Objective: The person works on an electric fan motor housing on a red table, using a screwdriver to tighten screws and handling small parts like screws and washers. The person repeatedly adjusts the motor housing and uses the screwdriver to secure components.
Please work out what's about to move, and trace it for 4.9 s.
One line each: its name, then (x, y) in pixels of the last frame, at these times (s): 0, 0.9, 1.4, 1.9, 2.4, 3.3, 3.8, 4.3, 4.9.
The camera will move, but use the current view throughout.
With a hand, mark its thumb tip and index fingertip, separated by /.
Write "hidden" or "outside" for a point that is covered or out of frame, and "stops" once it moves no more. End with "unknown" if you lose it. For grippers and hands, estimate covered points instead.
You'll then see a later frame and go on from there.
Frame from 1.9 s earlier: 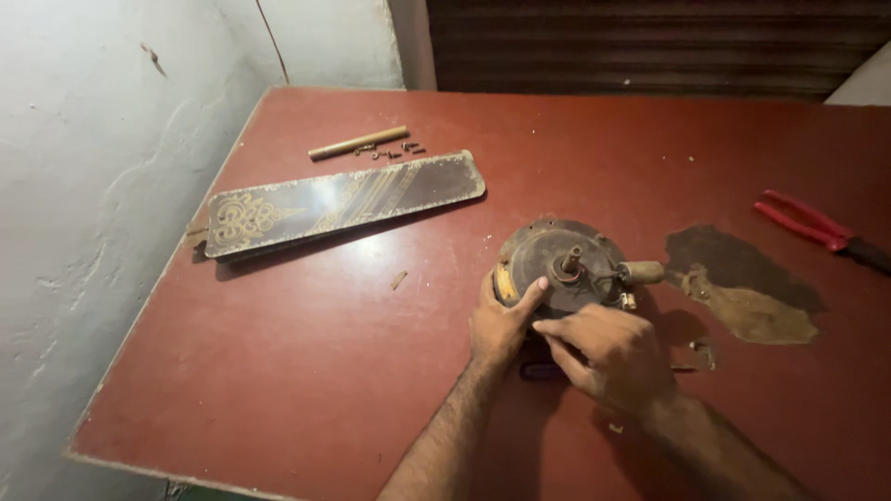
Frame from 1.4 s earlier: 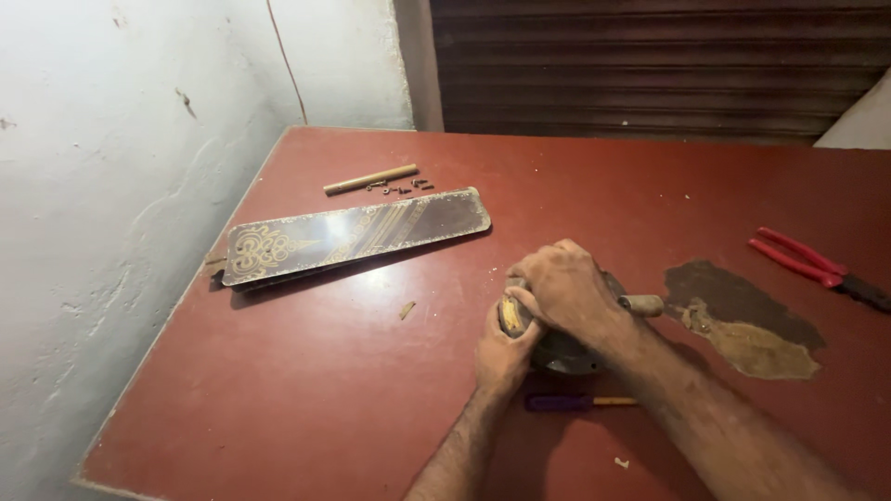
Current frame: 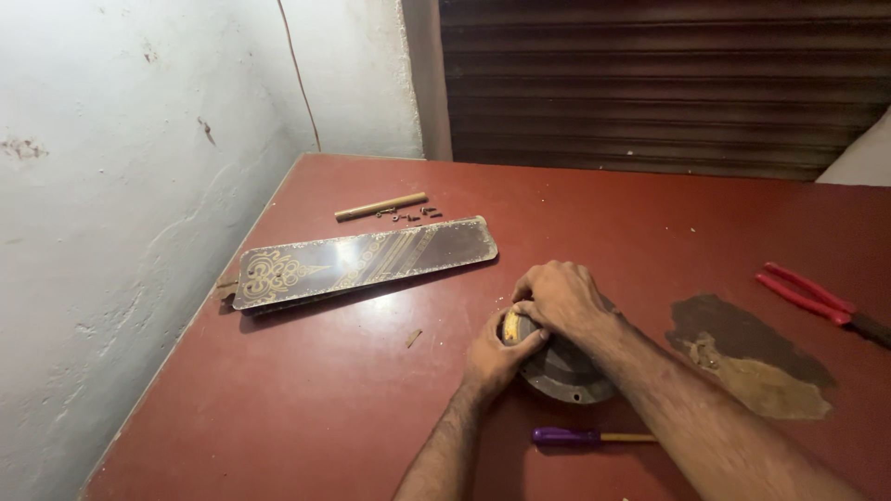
left hand: (547, 334)/(521, 309) (539, 329)/(519, 307) (516, 313)/(504, 310) (517, 308)/(509, 301) (500, 298)/(499, 299) (490, 293)/(499, 287) (490, 294)/(491, 286) (494, 294)/(493, 286) (501, 295)/(500, 287)
right hand: (518, 308)/(518, 297) (517, 300)/(518, 293) (518, 297)/(521, 289) (520, 293)/(522, 287) (519, 286)/(523, 280) (513, 288)/(512, 281) stops

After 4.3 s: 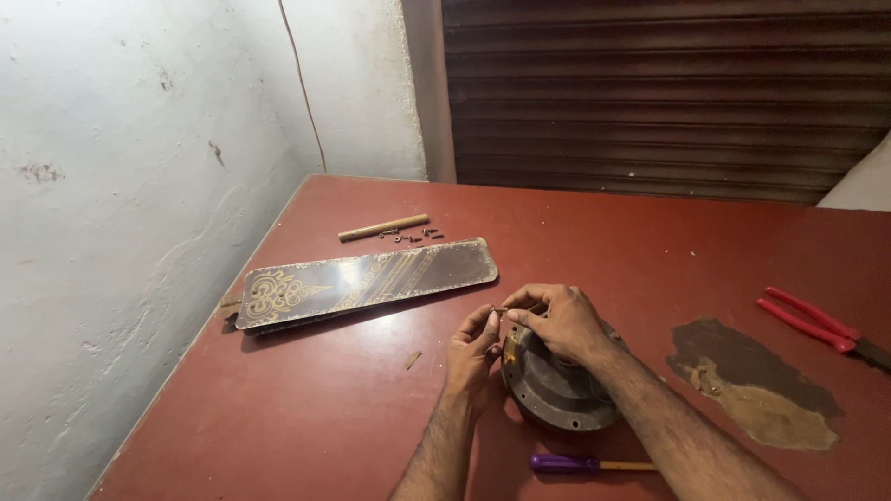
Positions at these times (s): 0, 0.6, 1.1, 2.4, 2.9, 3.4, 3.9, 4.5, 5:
small dark screw: (500, 309) (502, 311) (504, 313) (505, 316) (502, 314) (502, 315) (503, 313) (499, 303) (474, 263)
left hand: (495, 318)/(495, 309) (501, 318)/(501, 311) (503, 319)/(502, 312) (506, 327)/(503, 311) (504, 326)/(498, 310) (505, 324)/(501, 312) (503, 323)/(501, 314) (494, 307)/(493, 303) (467, 266)/(467, 264)
right hand: (513, 317)/(512, 309) (512, 319)/(509, 310) (511, 321)/(514, 311) (513, 318)/(509, 309) (515, 320)/(512, 311) (513, 318)/(512, 311) (513, 319)/(511, 310) (503, 305)/(506, 297) (478, 260)/(480, 256)

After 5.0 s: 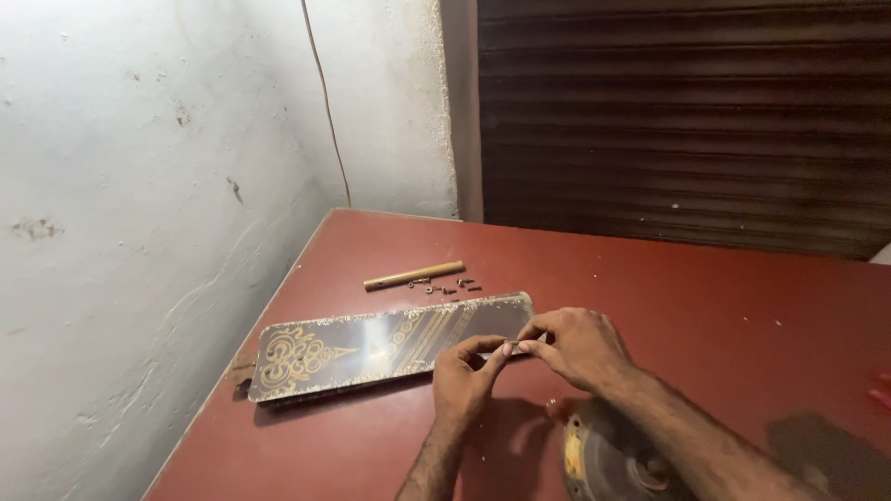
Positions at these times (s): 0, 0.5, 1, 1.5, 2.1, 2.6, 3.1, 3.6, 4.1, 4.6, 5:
round fan motor housing: (633, 462) (633, 462) (633, 462) (633, 462) (633, 462) (633, 462) (633, 462) (633, 462) (633, 462) outside outside
small dark screw: (514, 342) (499, 303) (484, 280) (479, 284) (479, 288) (477, 287) (478, 304) stops
tan metal rod: (414, 276) (414, 276) (414, 276) (414, 276) (404, 261) (410, 274) (407, 273) (415, 311) stops
left hand: (507, 351)/(505, 345) (441, 307)/(430, 306) (428, 302)/(415, 317) (429, 300)/(417, 321) (396, 272)/(404, 266) (403, 276)/(410, 272) (397, 275)/(402, 264) (439, 323)/(442, 293) (535, 456)/(536, 422) outside outside
right hand: (523, 349)/(524, 341) (506, 307)/(508, 302) (489, 282)/(493, 277) (485, 283)/(488, 279) (487, 291)/(487, 281) (485, 290)/(485, 282) (500, 300)/(494, 280) (552, 350)/(547, 314) (673, 463)/(660, 423) outside outside

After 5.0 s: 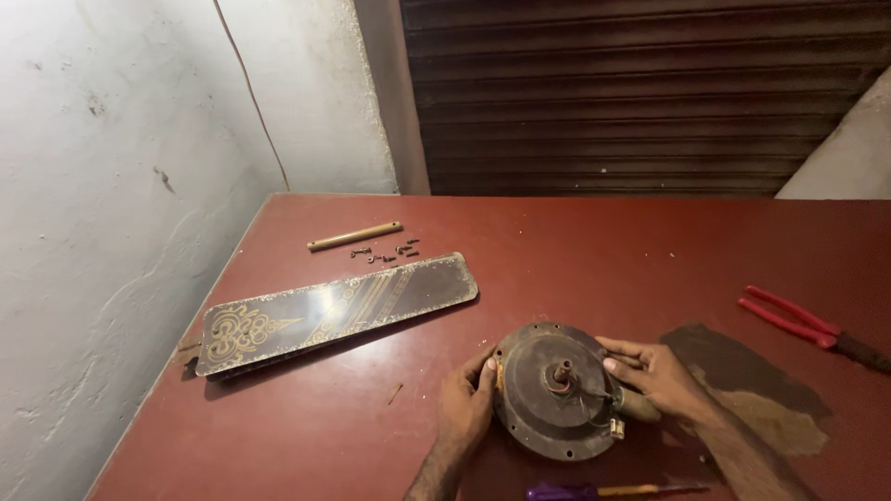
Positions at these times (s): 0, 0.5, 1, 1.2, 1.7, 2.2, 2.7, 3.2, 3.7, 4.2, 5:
round fan motor housing: (557, 390) (553, 382) (555, 389) (556, 388) (554, 386) (553, 369) (545, 365) stops
beige cylindrical capacitor: (638, 406) (630, 407) (621, 439) (624, 436) (619, 434) (595, 428) (574, 428) (563, 429) (536, 426) (534, 426) (501, 405)
left hand: (492, 360)/(497, 346) (490, 368)/(489, 350) (492, 384)/(487, 361) (506, 403)/(487, 364) (499, 400)/(488, 363) (491, 359)/(494, 333) (486, 362)/(484, 343) (485, 369)/(480, 348) (485, 346)/(487, 334) (487, 388)/(480, 364) (480, 353)/(484, 339)
right hand: (609, 366)/(600, 343) (608, 365)/(605, 349) (618, 394)/(614, 372) (619, 391)/(619, 364) (618, 393)/(614, 364) (608, 395)/(619, 367) (612, 361)/(612, 347) (593, 345)/(586, 329) (605, 371)/(605, 354) (602, 346)/(599, 327) (609, 372)/(607, 354)

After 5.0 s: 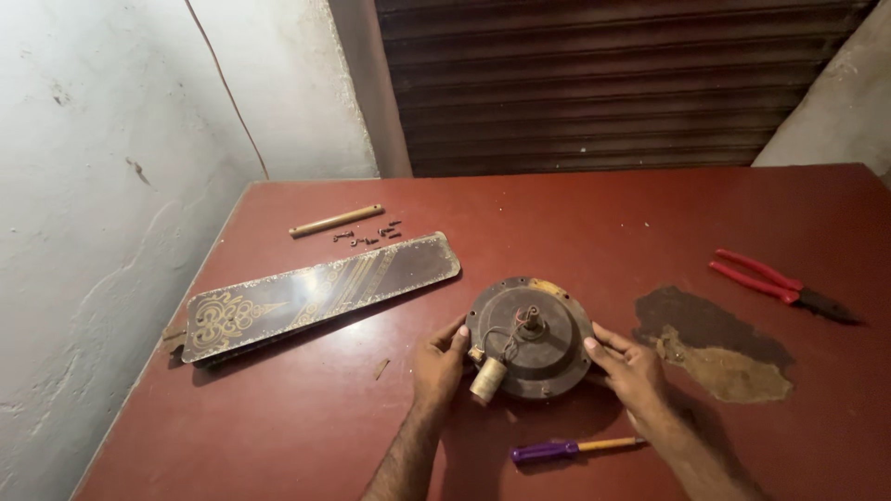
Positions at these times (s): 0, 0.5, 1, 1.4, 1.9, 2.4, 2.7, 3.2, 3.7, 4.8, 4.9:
beige cylindrical capacitor: (487, 380) (487, 379) (480, 366) (478, 351) (475, 355) (473, 349) (472, 337) (464, 347) (457, 326) (571, 299) (572, 299)
left hand: (465, 330)/(468, 316) (466, 357)/(463, 335) (464, 338)/(467, 319) (466, 323)/(476, 307) (447, 360)/(477, 347) (488, 368)/(480, 346) (480, 353)/(481, 334) (484, 371)/(480, 339) (485, 375)/(465, 336) (507, 397)/(460, 333) (510, 399)/(460, 333)
right hand: (590, 340)/(587, 325) (585, 319)/(580, 305) (588, 333)/(586, 317) (592, 344)/(594, 326) (596, 343)/(600, 325) (595, 349)/(593, 328) (594, 363)/(602, 346) (487, 366)/(470, 325) (466, 339)/(443, 304) (581, 297)/(578, 287) (582, 298)/(580, 287)

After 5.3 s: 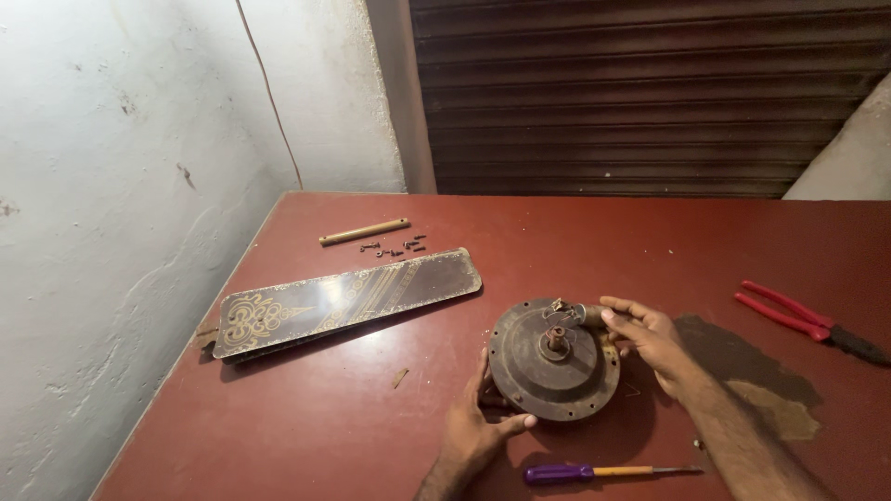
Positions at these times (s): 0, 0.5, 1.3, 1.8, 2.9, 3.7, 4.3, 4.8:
purple-handled screwdriver: (594, 472) (594, 472) (594, 472) (594, 472) (585, 419) (549, 330) (541, 323) (548, 325)
left hand: (533, 421)/(480, 349) (536, 423)/(484, 344) (514, 409)/(488, 336) (511, 404)/(491, 337) (537, 426)/(491, 344) stops
right hand: (607, 317)/(605, 306) (607, 346)/(609, 327) (613, 363)/(620, 347) (614, 371)/(621, 370) (544, 389)/(545, 355) (571, 285)/(555, 264) (575, 254)/(563, 280) (587, 256)/(577, 283)

